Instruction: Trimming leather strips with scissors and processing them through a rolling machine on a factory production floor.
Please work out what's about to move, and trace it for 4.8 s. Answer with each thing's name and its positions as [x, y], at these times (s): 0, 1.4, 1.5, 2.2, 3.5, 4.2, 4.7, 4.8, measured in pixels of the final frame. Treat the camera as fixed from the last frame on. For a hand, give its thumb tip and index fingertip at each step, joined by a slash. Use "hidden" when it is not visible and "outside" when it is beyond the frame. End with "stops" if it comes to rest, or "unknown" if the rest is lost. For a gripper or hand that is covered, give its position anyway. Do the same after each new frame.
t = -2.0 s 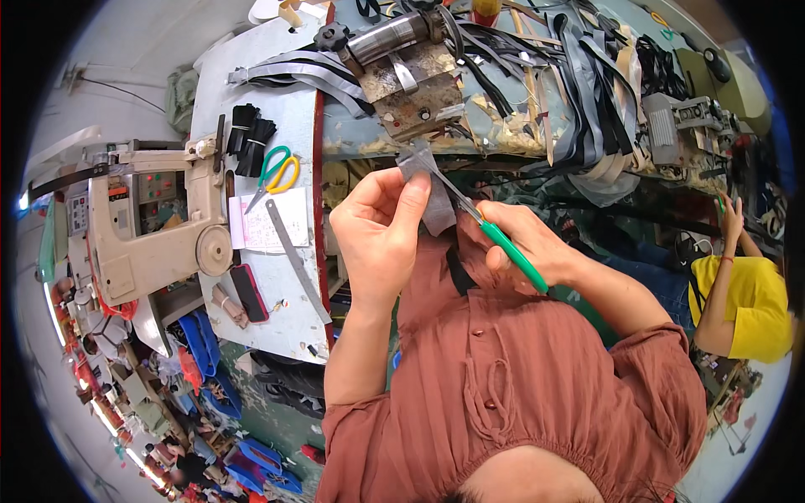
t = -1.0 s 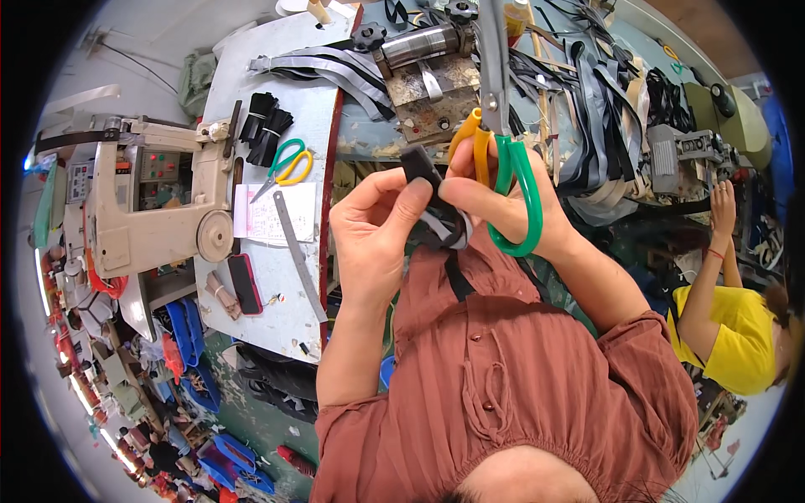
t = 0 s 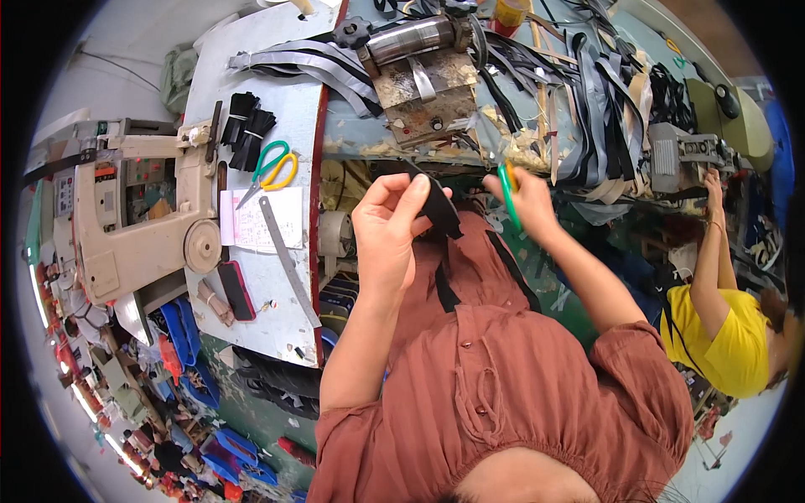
large green and yellow scissors: [504, 176] [531, 111] stops
metal folding guide: [423, 82] [423, 82] [423, 82] [423, 82] [434, 113] [460, 113] [465, 115] [466, 118]
black leather strip: [438, 207] [388, 196] [387, 196] [453, 204] [455, 155] [470, 156] stops
black leather strip: hidden [368, 175] [363, 174] [303, 225] [421, 190] [444, 196] [448, 196] [442, 192]
left hand: [419, 183]/[421, 182] [372, 196]/[373, 181] [366, 195]/[370, 180] [214, 215]/[224, 217] [439, 162]/[434, 148] [461, 169]/[459, 156] [470, 171]/[464, 170] [475, 172]/[464, 173]
right hand: [486, 185]/[507, 189] [403, 196]/[399, 190] [401, 195]/[398, 191] [563, 151]/[559, 153] [455, 126]/[463, 139] [472, 127]/[477, 131] [475, 126]/[472, 132] [482, 118]/[476, 124]

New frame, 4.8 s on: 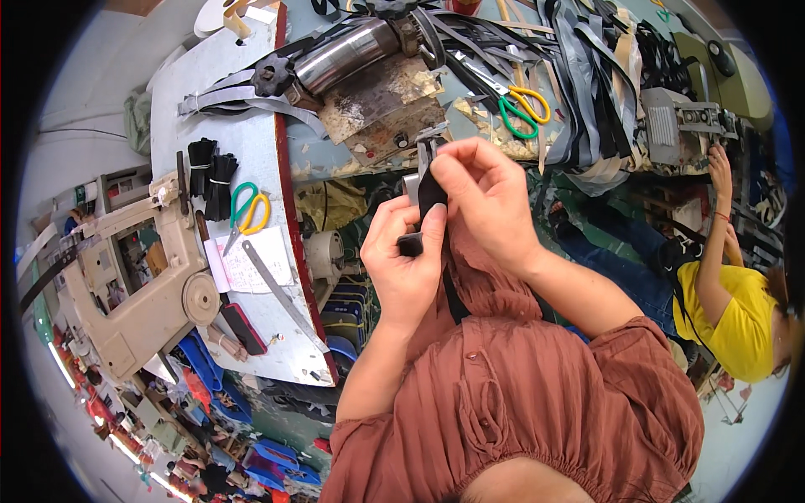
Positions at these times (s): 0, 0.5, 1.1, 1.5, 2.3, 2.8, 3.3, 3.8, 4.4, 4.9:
metal folding guide: [420, 163] [432, 188] [408, 177] [397, 163] [379, 186] [405, 203] [409, 190] [378, 131] [364, 100] [364, 100]
black leather strip: [431, 192] [443, 197] [422, 184] [417, 190] [417, 221] [427, 214] [423, 203] [398, 161] [391, 133] [328, 37]
black leather strip: [410, 244] [412, 249] [402, 235] [384, 233] [396, 264] [405, 266] [403, 254] [379, 193] [407, 205] [374, 151]
left hand: [443, 215]/[432, 215] [444, 221]/[440, 235] [427, 206]/[426, 220] [403, 206]/[418, 211] [406, 230]/[407, 214] [429, 235]/[422, 237] [424, 220]/[420, 230] [397, 172]/[415, 182] [422, 178]/[437, 180] [398, 124]/[406, 126]
right hand: [440, 158]/[435, 161] [449, 137]/[449, 155] [422, 153]/[421, 147] [426, 189]/[428, 175] [406, 191]/[413, 190] [407, 166]/[404, 174] [406, 136]/[415, 157] [409, 106]/[412, 101] [444, 12]/[440, 17] [313, 17]/[331, 35]

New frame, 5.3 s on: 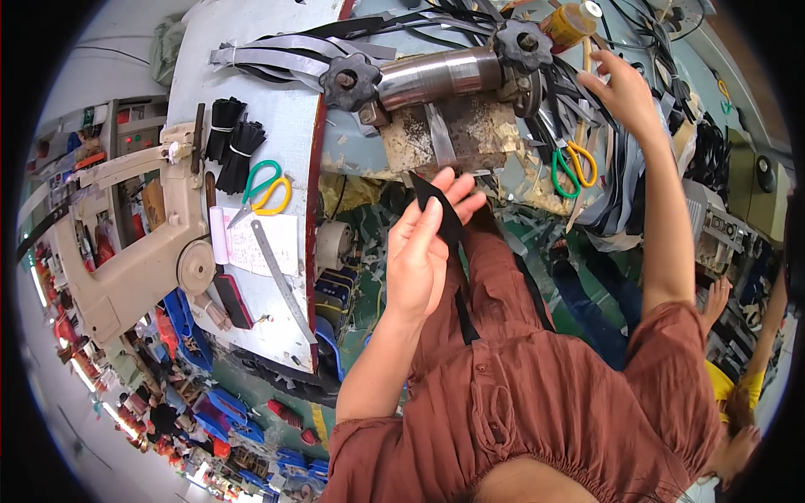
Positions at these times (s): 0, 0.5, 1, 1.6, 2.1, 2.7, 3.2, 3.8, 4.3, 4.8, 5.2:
metal folding guide: [439, 136] [439, 136] [439, 136] [435, 134] [436, 203] [467, 233] [455, 234] [465, 260] [477, 254] [447, 144] [444, 125]
black leather strip: [439, 211] [455, 259] [476, 303] [477, 254] [462, 275] [473, 265] [473, 282] [478, 276] [483, 269] [456, 167] [456, 152]
grey leather strip: hidden hidden hidden hidden [409, 262] [429, 296] [430, 305] [438, 319] [438, 258] [437, 204] [457, 217]
left hand: [430, 201]/[448, 175] [341, 290]/[463, 216] [310, 260]/[331, 237] [445, 151]/[434, 159] [442, 245]/[445, 222] [456, 274]/[456, 259] [454, 277]/[454, 255] [476, 296]/[465, 295] [469, 284]/[462, 285] [456, 184]/[473, 199] [474, 197]/[486, 204]
right hand: [579, 71]/[586, 67] [450, 290]/[468, 252] [565, 257]/[562, 246] [538, 274]/[542, 269] [467, 260]/[471, 265] [479, 255]/[478, 255] [483, 265]/[480, 272] [491, 248]/[487, 237] [505, 208]/[496, 225] [512, 181]/[514, 166] [541, 145]/[535, 145]

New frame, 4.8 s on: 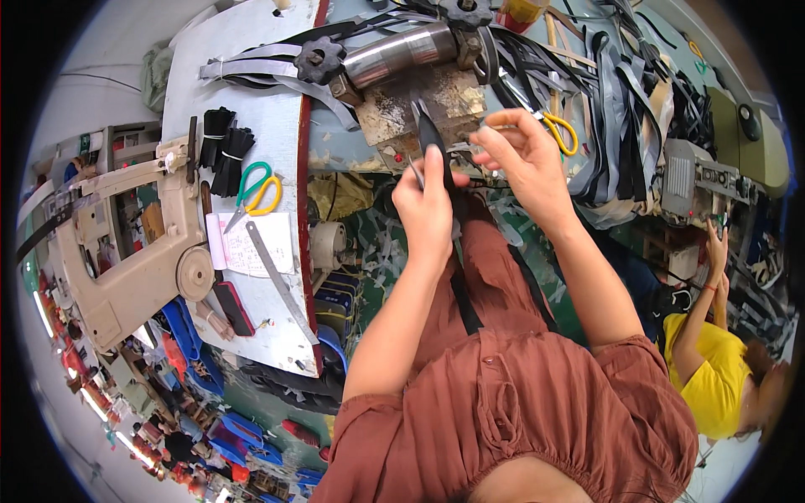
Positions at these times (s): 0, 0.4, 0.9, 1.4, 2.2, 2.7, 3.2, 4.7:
black leather strip: [430, 136] [431, 127] [429, 115] [471, 5] hidden hidden hidden hidden
grey leather strip: [416, 174] [439, 189] [428, 172] [423, 176] [439, 208] [445, 227] [452, 244] [466, 225]
left hand: [432, 151]/[451, 166] [452, 165]/[467, 173] [442, 145]/[459, 152] [416, 160]/[443, 153] [319, 253]/[411, 158] [430, 264]/[419, 234] [436, 267]/[431, 257] [315, 220]/[337, 212]
right hand: [482, 137]/[485, 127] [507, 102]/[503, 105] [393, 38]/[421, 46] [500, 17]/[504, 15] [456, 238]/[455, 231] [467, 246]/[466, 243] [467, 274]/[464, 268] [530, 209]/[524, 204]

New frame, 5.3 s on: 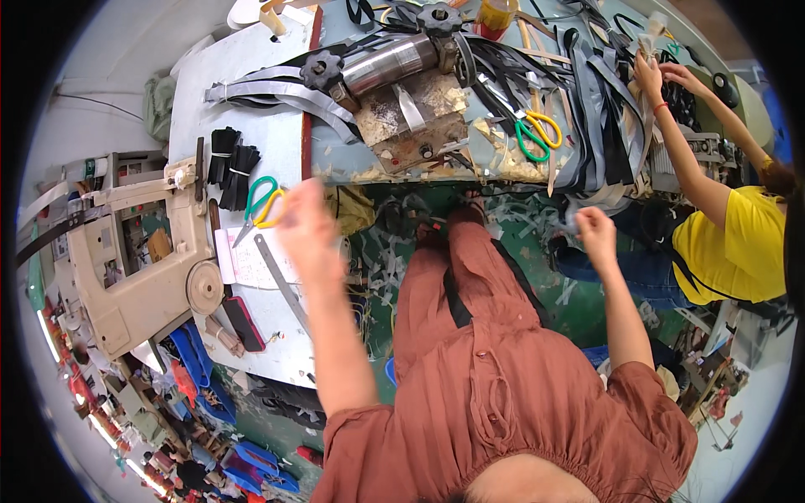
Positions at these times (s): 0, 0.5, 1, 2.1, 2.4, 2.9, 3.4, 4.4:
metal folding guide: [409, 108] [410, 130] [407, 162] [425, 173] [430, 165] [408, 118] [386, 89] [386, 89]
grey leather strip: [471, 200] [479, 202] [436, 199] [441, 195] [446, 189] [425, 163] [418, 143] [424, 9]
grey leather strip: [386, 179] [389, 164] [411, 235] [423, 239] [428, 230] [411, 196] [427, 203] [414, 157]
left hand: [314, 187]/[311, 188] [418, 149]/[426, 149] [426, 205]/[423, 187] [447, 214]/[435, 218] [450, 209]/[448, 216] [426, 175]/[445, 186] [441, 182]/[457, 187] [423, 143]/[434, 145]
right hand: [581, 215]/[580, 216] [488, 188]/[488, 192] [432, 170]/[438, 178] [436, 130]/[439, 147] [436, 129]/[439, 145] [434, 120]/[438, 106] [483, 71]/[480, 65] outside/[417, 10]

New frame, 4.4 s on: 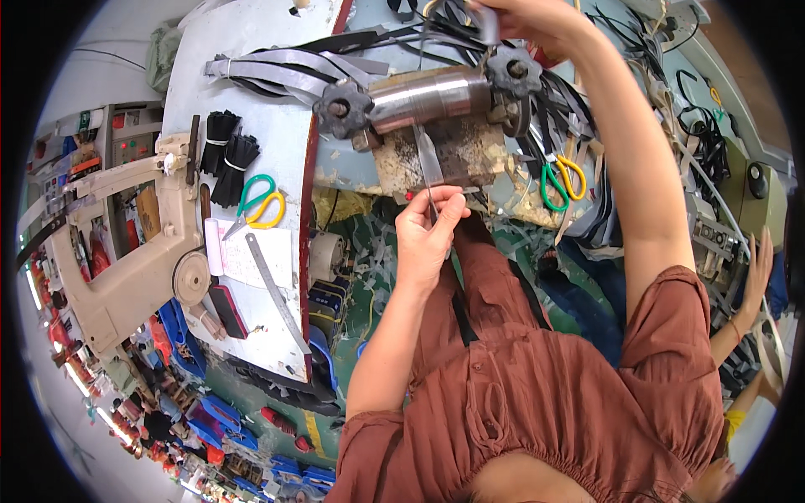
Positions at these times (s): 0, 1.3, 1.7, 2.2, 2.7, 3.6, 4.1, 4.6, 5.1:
metal folding guide: [429, 158] [425, 181] [451, 219] [463, 246] [468, 249] [429, 137] [431, 149] stops
grey leather strip: [433, 207] [465, 259] [468, 268] [472, 261] [470, 262] [437, 155] [446, 186] [400, 46] hidden
left hand: [447, 196]/[457, 195] [440, 221]/[450, 205] [457, 267]/[461, 247] [469, 277]/[465, 285] [469, 283]/[461, 288] [446, 178]/[464, 189] [458, 244]/[474, 251] [437, 178]/[458, 186] [279, 122]/[289, 125]
right hand: [474, 5]/[475, 20] [473, 253]/[472, 251] [472, 242]/[473, 241] [486, 234]/[477, 229] [496, 211]/[491, 217] [502, 198]/[498, 190] [519, 33]/[508, 34] [400, 18]/[388, 37] [572, 74]/[571, 66]

